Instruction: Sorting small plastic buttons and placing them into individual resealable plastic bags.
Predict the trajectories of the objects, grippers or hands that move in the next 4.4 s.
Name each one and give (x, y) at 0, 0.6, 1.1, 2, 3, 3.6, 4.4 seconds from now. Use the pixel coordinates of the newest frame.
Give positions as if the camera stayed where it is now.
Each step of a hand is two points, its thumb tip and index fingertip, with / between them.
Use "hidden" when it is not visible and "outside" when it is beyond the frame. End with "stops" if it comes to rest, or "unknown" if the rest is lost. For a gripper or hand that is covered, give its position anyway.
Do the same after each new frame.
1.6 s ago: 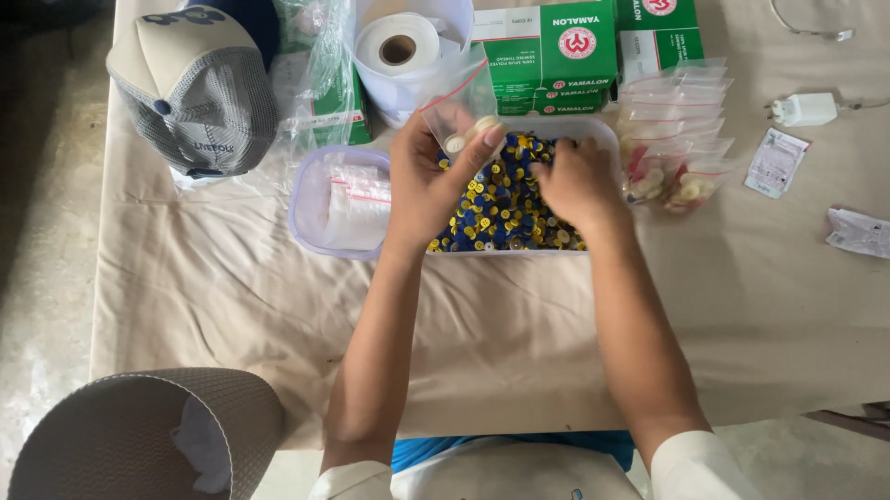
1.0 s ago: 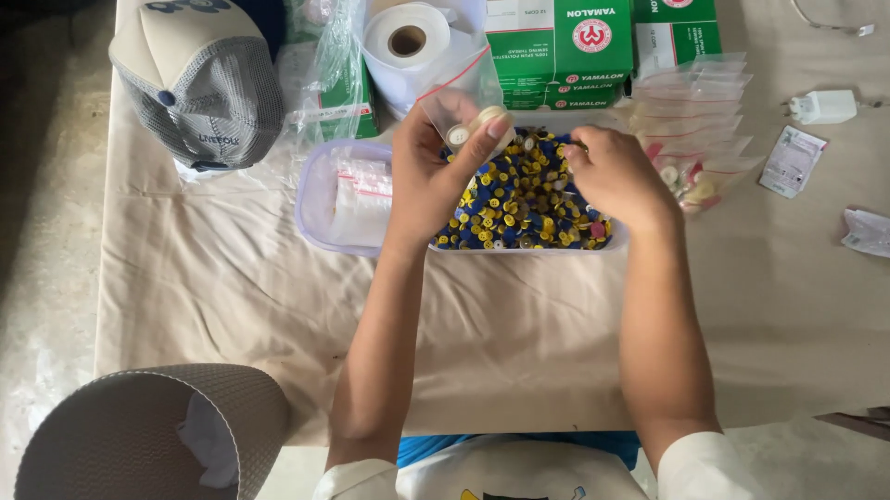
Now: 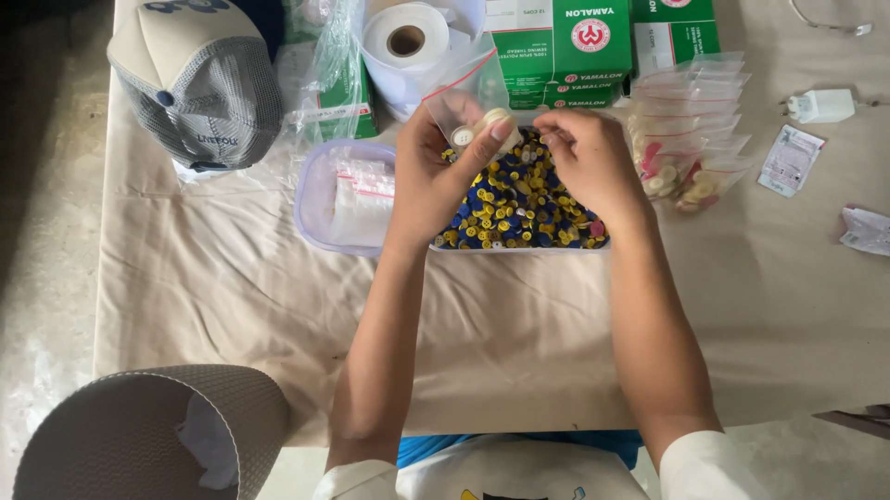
small clear zip bag of cream buttons: (471, 106) (474, 106) (480, 109) (462, 108) (506, 147) (527, 155) (532, 164)
cream button: hidden hidden hidden hidden (570, 98) (539, 159) hidden
cream button: hidden hidden hidden hidden hidden (580, 127) (547, 140)
left hand: (503, 125)/(480, 127) (503, 127)/(481, 128) (510, 128)/(487, 136) (491, 125)/(469, 135) (523, 165)/(481, 165) (538, 175)/(491, 171) (555, 186)/(542, 170)
right hand: (547, 135)/(530, 124) (553, 162)/(534, 158) (551, 164)/(545, 167) (519, 129)/(520, 130) (579, 101)/(580, 107) (583, 117)/(579, 116) (553, 134)/(544, 121)

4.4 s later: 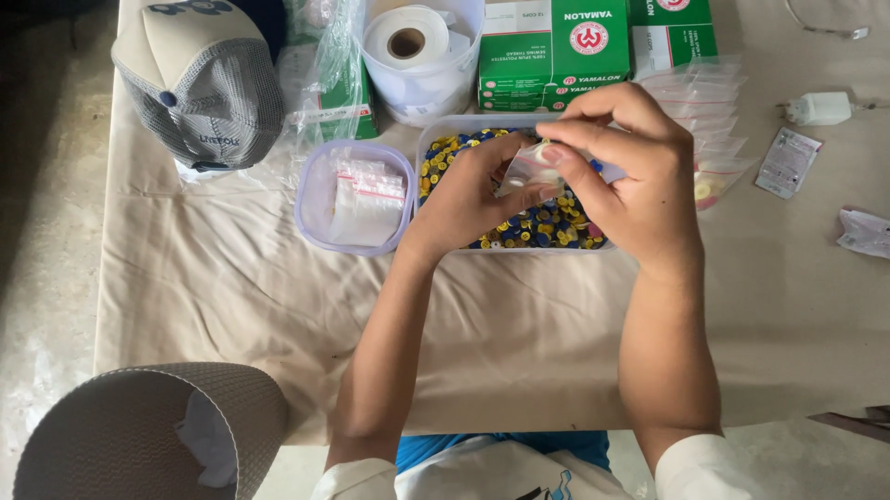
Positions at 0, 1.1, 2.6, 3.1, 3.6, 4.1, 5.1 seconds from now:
small clear zip bag of cream buttons: (531, 167) (429, 102) (480, 115) stops
left hand: (553, 188)/(541, 173) (421, 90)/(427, 83) (483, 112)/(489, 103) (486, 111)/(491, 105) (482, 113)/(490, 107) (481, 113)/(487, 113) (490, 119)/(492, 113)
right hand: (551, 137)/(542, 124) (520, 177)/(509, 167) (569, 189)/(557, 194) (546, 156)/(534, 160) (523, 176)/(515, 180) (558, 175)/(544, 143) (539, 176)/(531, 177)

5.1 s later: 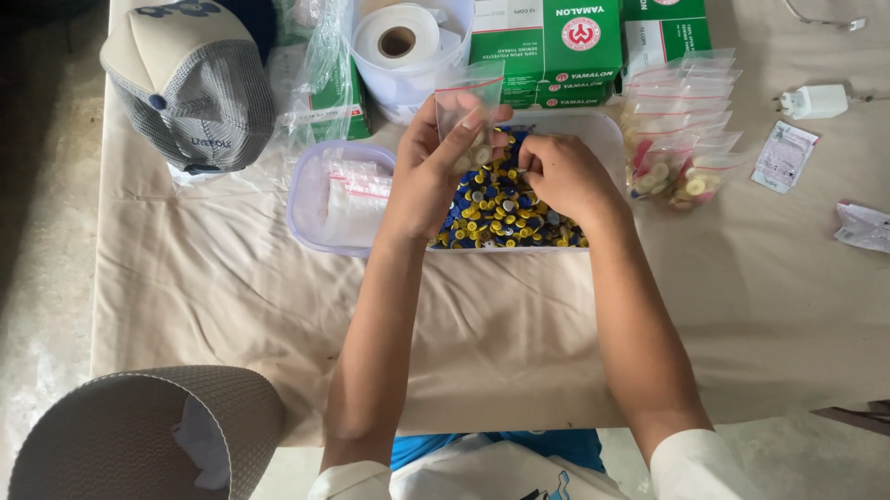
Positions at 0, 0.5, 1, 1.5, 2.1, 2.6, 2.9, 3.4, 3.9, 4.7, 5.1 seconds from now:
small clear zip bag of cream buttons: (469, 118) (481, 131) (531, 161) (530, 161) (491, 138) (513, 114) (529, 117) (513, 125) (482, 115) (489, 123) (481, 113)
white button: hidden (548, 135) (590, 127) (598, 125) hidden hidden hidden hidden hidden hidden hidden
left hand: (477, 118)/(479, 111) (448, 95)/(516, 98) (514, 154)/(553, 154) (513, 153)/(555, 153) (445, 101)/(531, 99) (520, 142)/(506, 135) (535, 156)/(518, 142) (519, 140)/(520, 131) (476, 118)/(480, 121) (527, 153)/(514, 106) (501, 130)/(489, 124)
right hand: (532, 173)/(524, 174) (551, 134)/(545, 133) (608, 117)/(596, 112) (620, 115)/(602, 104) (501, 179)/(502, 166) (503, 170)/(521, 162) (514, 157)/(538, 166) (520, 145)/(537, 154) (522, 192)/(522, 202) (496, 200)/(506, 172) (514, 192)/(494, 174)

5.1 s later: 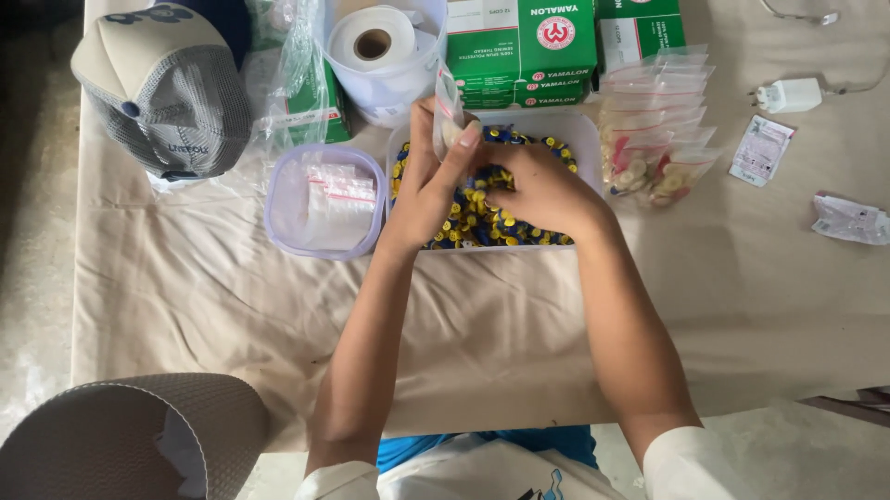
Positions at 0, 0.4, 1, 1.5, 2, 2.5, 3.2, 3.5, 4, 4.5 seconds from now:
small clear zip bag of cream buttons: (449, 114) (445, 101) (437, 94) (441, 95) (436, 100) (443, 100) (415, 87) (408, 86) (413, 86) (405, 82)
left hand: (470, 130)/(459, 125) (453, 114)/(455, 80) (438, 111)/(449, 91) (439, 112)/(453, 104) (437, 113)/(448, 105) (442, 116)/(453, 103) (414, 106)/(427, 96) (409, 103)/(425, 85) (413, 105)/(428, 89) (404, 102)/(420, 92)
right hand: (492, 192)/(472, 174) (509, 156)/(495, 139) (544, 171)/(534, 148) (502, 186)/(523, 197) (503, 160)/(483, 148) (478, 172)/(495, 160) (514, 154)/(498, 152) (495, 183)/(519, 178) (480, 156)/(471, 140) (492, 147)/(470, 138)

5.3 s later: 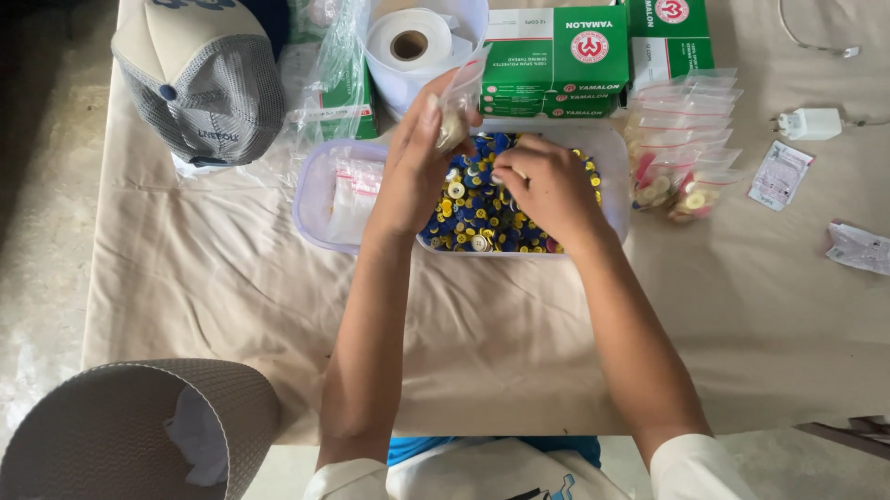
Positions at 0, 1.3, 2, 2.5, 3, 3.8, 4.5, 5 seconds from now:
small clear zip bag of cream buttons: (458, 103) (523, 153) (517, 140) (561, 88) (554, 111) (527, 136) (507, 120) (488, 118)
large cream button: (496, 176) hidden (515, 165) (544, 104) hidden hidden hidden hidden
left hand: (434, 102)/(472, 73) (508, 131)/(543, 147) (489, 121)/(530, 106) (531, 140)/(533, 113) (533, 148)/(541, 128) (529, 142)/(522, 139) (511, 126)/(513, 129) (505, 112)/(508, 121)
right hand: (498, 169)/(498, 170) (616, 122)/(615, 134) (581, 124)/(584, 105) (546, 136)/(544, 140) (548, 125)/(546, 115) (542, 142)/(541, 134) (542, 152)/(534, 142) (499, 176)/(506, 139)

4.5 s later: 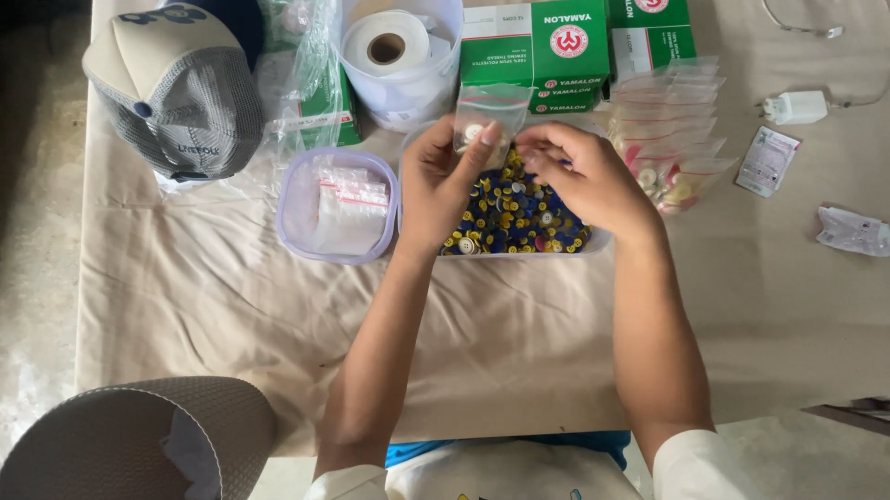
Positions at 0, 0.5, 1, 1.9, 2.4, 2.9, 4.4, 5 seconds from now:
small clear zip bag of cream buttons: (487, 125) (466, 124) (441, 117) (430, 116) (438, 115) (438, 117) (439, 118) (499, 158)
white button: hidden hidden hidden hidden (516, 206) (508, 183) (492, 196) (588, 124)
left hand: (491, 130)/(494, 133) (483, 118)/(487, 126) (446, 112)/(451, 129) (435, 109)/(444, 114) (440, 111)/(448, 121) (442, 114)/(450, 118) (444, 118)/(452, 117) (469, 119)/(543, 136)
right hand: (526, 154)/(518, 143) (486, 179)/(492, 140) (505, 173)/(486, 156) (510, 219)/(517, 219) (524, 183)/(516, 182) (507, 186)/(505, 183) (490, 202)/(485, 196) (590, 126)/(576, 119)

